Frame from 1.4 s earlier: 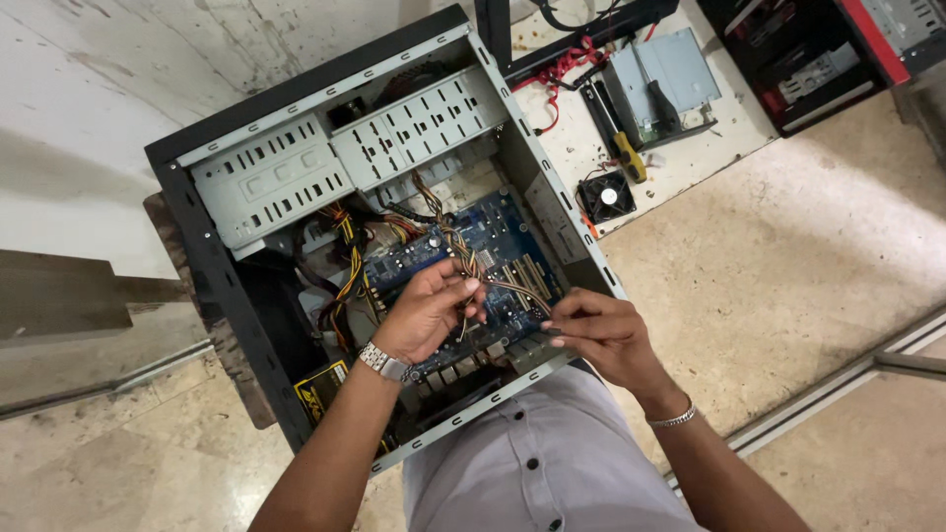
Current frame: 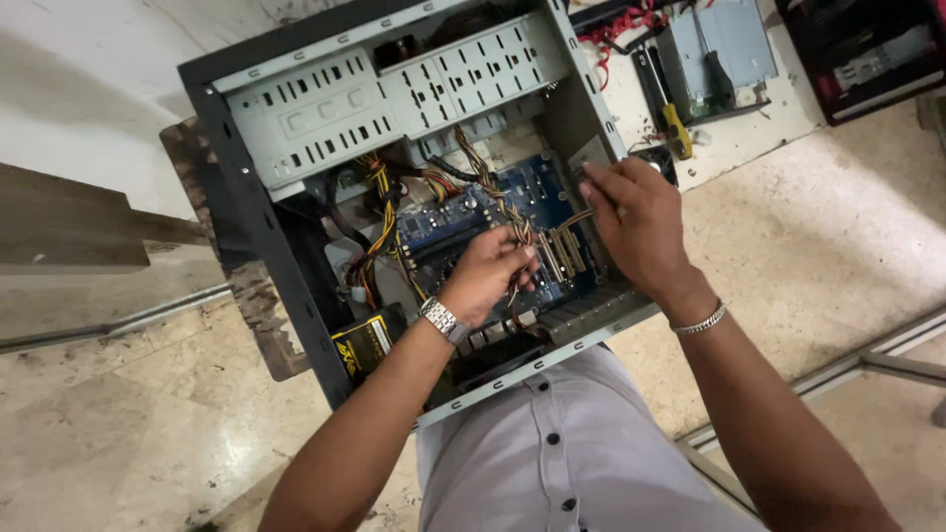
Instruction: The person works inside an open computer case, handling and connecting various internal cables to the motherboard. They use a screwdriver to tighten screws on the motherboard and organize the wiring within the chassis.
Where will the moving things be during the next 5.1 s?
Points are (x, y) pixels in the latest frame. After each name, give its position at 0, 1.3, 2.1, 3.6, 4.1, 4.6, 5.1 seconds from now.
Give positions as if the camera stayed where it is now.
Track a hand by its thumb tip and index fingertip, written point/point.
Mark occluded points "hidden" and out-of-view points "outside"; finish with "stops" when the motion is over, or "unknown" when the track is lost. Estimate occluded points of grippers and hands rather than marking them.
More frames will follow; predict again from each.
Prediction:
bundle of thin multicolored wires: (522, 232) (533, 216) (529, 215) (533, 220) (532, 216) (531, 217) (518, 216)
right hand: (586, 183)/(585, 166) (557, 186)/(567, 187) (551, 186)/(561, 189) (555, 188)/(561, 189) (559, 188)/(566, 193) (555, 186)/(559, 189) (552, 175)/(560, 185)

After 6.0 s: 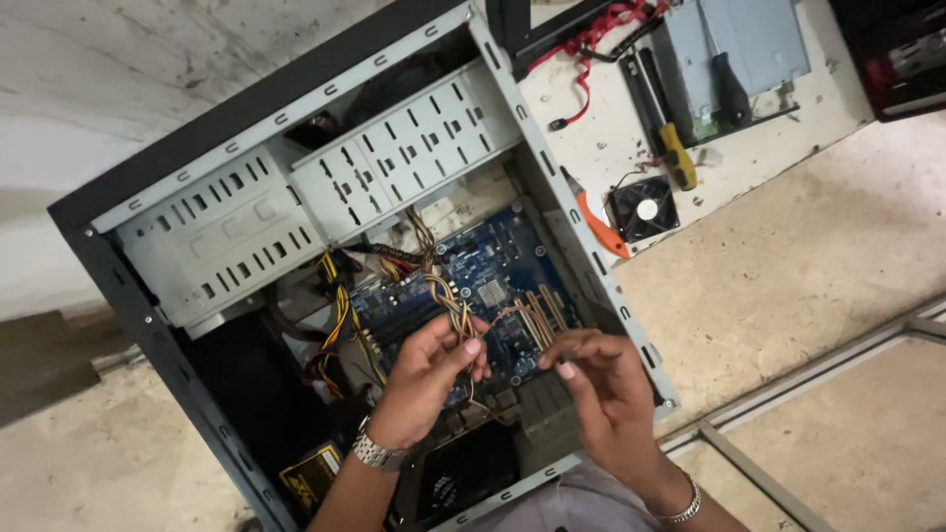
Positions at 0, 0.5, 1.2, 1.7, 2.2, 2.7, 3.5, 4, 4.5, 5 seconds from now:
bundle of thin multicolored wires: (461, 316) (461, 318) (500, 285) (512, 283) (513, 281) (509, 284) (512, 281) (516, 282) (485, 310) (481, 345)
left hand: (478, 342)/(486, 331) (480, 342)/(489, 332) (509, 319)/(514, 309) (513, 319)/(521, 305) (512, 323)/(520, 307) (515, 323)/(523, 308) (515, 327)/(521, 309) (520, 325)/(525, 303) (494, 328)/(501, 309) (475, 326)/(491, 317)
right hand: (568, 365)/(576, 359) (564, 374)/(572, 366) (535, 233)/(539, 237) (536, 229)/(545, 236) (534, 232)/(548, 230) (526, 233)/(538, 252) (531, 230)/(537, 241) (531, 233)/(541, 240) (520, 403)/(523, 402) (493, 452)/(478, 447)

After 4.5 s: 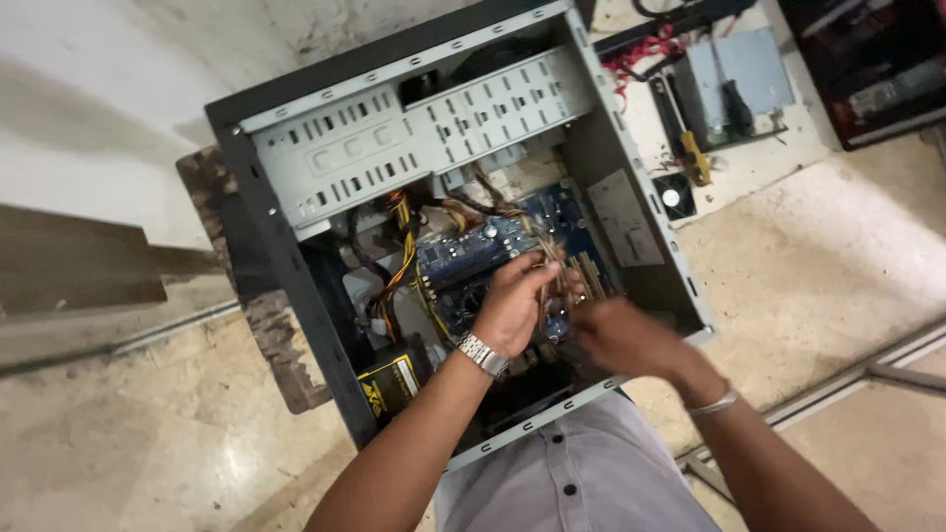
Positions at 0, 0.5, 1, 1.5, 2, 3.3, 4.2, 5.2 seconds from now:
bundle of thin multicolored wires: (550, 254) (565, 272) (638, 270) (681, 255) (677, 237) (738, 222) (552, 249) (546, 250)
left hand: (561, 266)/(565, 254) (546, 261)/(560, 255) (565, 283)/(570, 262) (701, 331)/(698, 312) (671, 323)/(659, 323) (738, 338)/(745, 315) (609, 314)/(592, 329) (606, 305)/(606, 309)
right hand: (576, 340)/(575, 343) (569, 356)/(553, 355) (666, 329)/(652, 305) (698, 346)/(673, 337) (738, 317)/(703, 293) (760, 336)/(738, 336) (736, 294)/(728, 290) (721, 272)/(705, 265)

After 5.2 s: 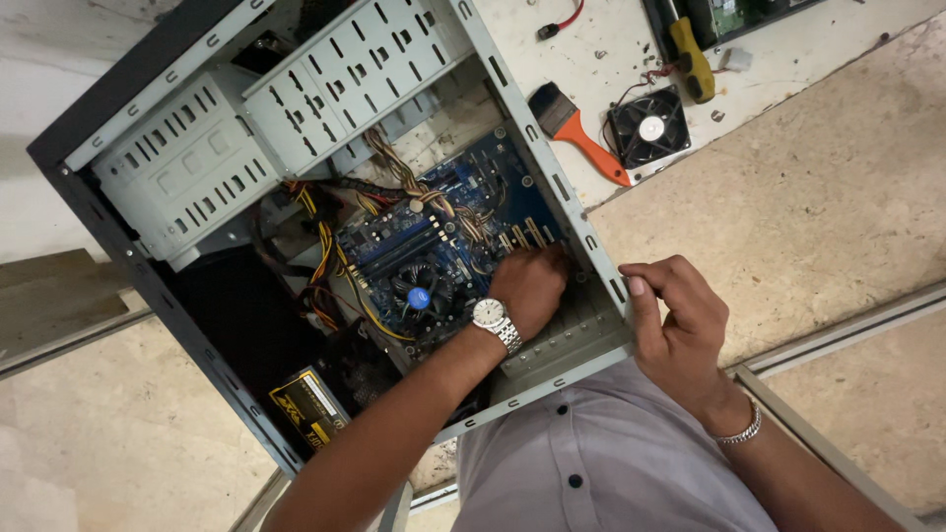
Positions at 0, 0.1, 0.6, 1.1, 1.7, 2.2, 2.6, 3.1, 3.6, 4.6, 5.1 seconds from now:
bundle of thin multicolored wires: (471, 223) (470, 224) (465, 224) (480, 195) (473, 195) (479, 195) (485, 138) (508, 116) (500, 132) stops
left hand: (561, 271)/(562, 275) (562, 271)/(562, 276) (567, 261)/(567, 270) (584, 265)/(576, 285) (583, 267)/(578, 289) (482, 226)/(461, 221) (535, 175)/(537, 166) (543, 203)/(545, 207) (306, 310)/(312, 329) (345, 361)/(319, 345) (469, 327)/(451, 294)
right hand: (638, 272)/(618, 263) (636, 273)/(617, 264) (634, 272)/(615, 267) (634, 270)/(614, 266) (634, 273)/(612, 269) (631, 281)/(612, 281) (635, 292)/(615, 284) (635, 286)/(619, 282) (613, 288)/(612, 262) (649, 35)/(636, 18) (563, 31)/(587, 30)

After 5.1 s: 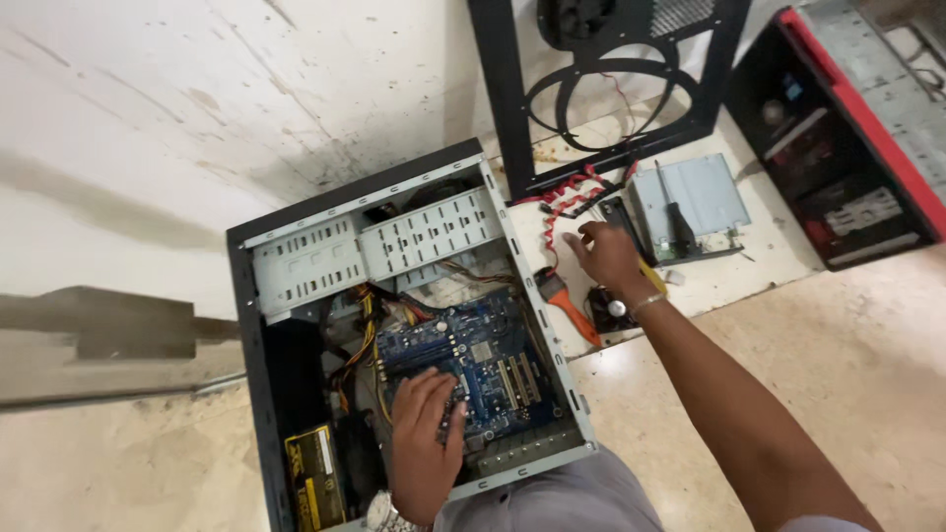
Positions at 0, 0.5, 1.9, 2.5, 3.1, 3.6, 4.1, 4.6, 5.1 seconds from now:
red SATA cable: (553, 216) (545, 203) (404, 339) (375, 389) (274, 492) outside outside outside outside
yellow-handled screwdriver: (645, 267) hidden (626, 255) (526, 405) (412, 479) outside outside outside outside
left hand: (463, 403)/(455, 377) (452, 417)/(444, 392) (420, 406)/(429, 374) (456, 425)/(463, 383) (374, 510)/(388, 521) outside/(351, 452) (327, 510)/(351, 503) (347, 525)/(369, 512) (273, 518)/(252, 489)
right hand: (562, 235)/(579, 238) (573, 208)/(570, 223) (629, 268)/(633, 256) (519, 405)/(521, 385) (376, 462)/(365, 444) (366, 522)/(364, 516) outside/(409, 518) outside outside/(336, 530)

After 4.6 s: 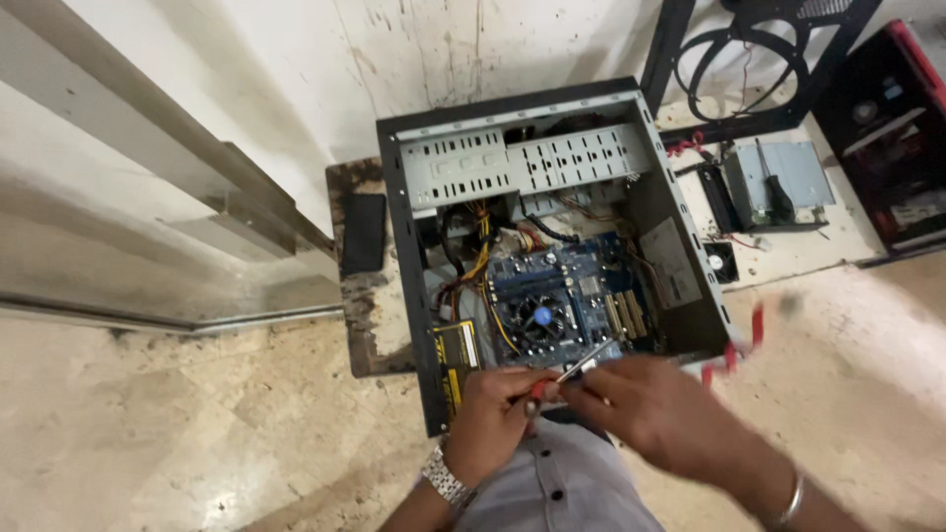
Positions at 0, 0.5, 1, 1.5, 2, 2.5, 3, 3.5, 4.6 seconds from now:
red SATA cable: (650, 381) (513, 372) (531, 385) (544, 380) (564, 381) (552, 381) (548, 401) (551, 408) (532, 401)
yellow-handled screwdriver: (553, 384) (494, 349) (507, 366) (517, 382) (486, 395) (461, 406) (440, 409) (440, 406) (416, 406)
left hand: (545, 385)/(565, 376) (487, 364)/(483, 328) (509, 381)/(503, 355) (513, 398)/(526, 378) (569, 438)/(563, 406) (511, 407)/(547, 369) (501, 392)/(526, 359) (500, 385)/(535, 358) (495, 362)/(517, 344)
right hand: (587, 403)/(565, 393) (527, 412)/(525, 393) (538, 405)/(568, 413) (554, 394)/(556, 395) (567, 342)/(560, 338) (587, 372)/(597, 396) (592, 432)/(591, 448) (581, 488)/(589, 479) (577, 487)/(568, 481)

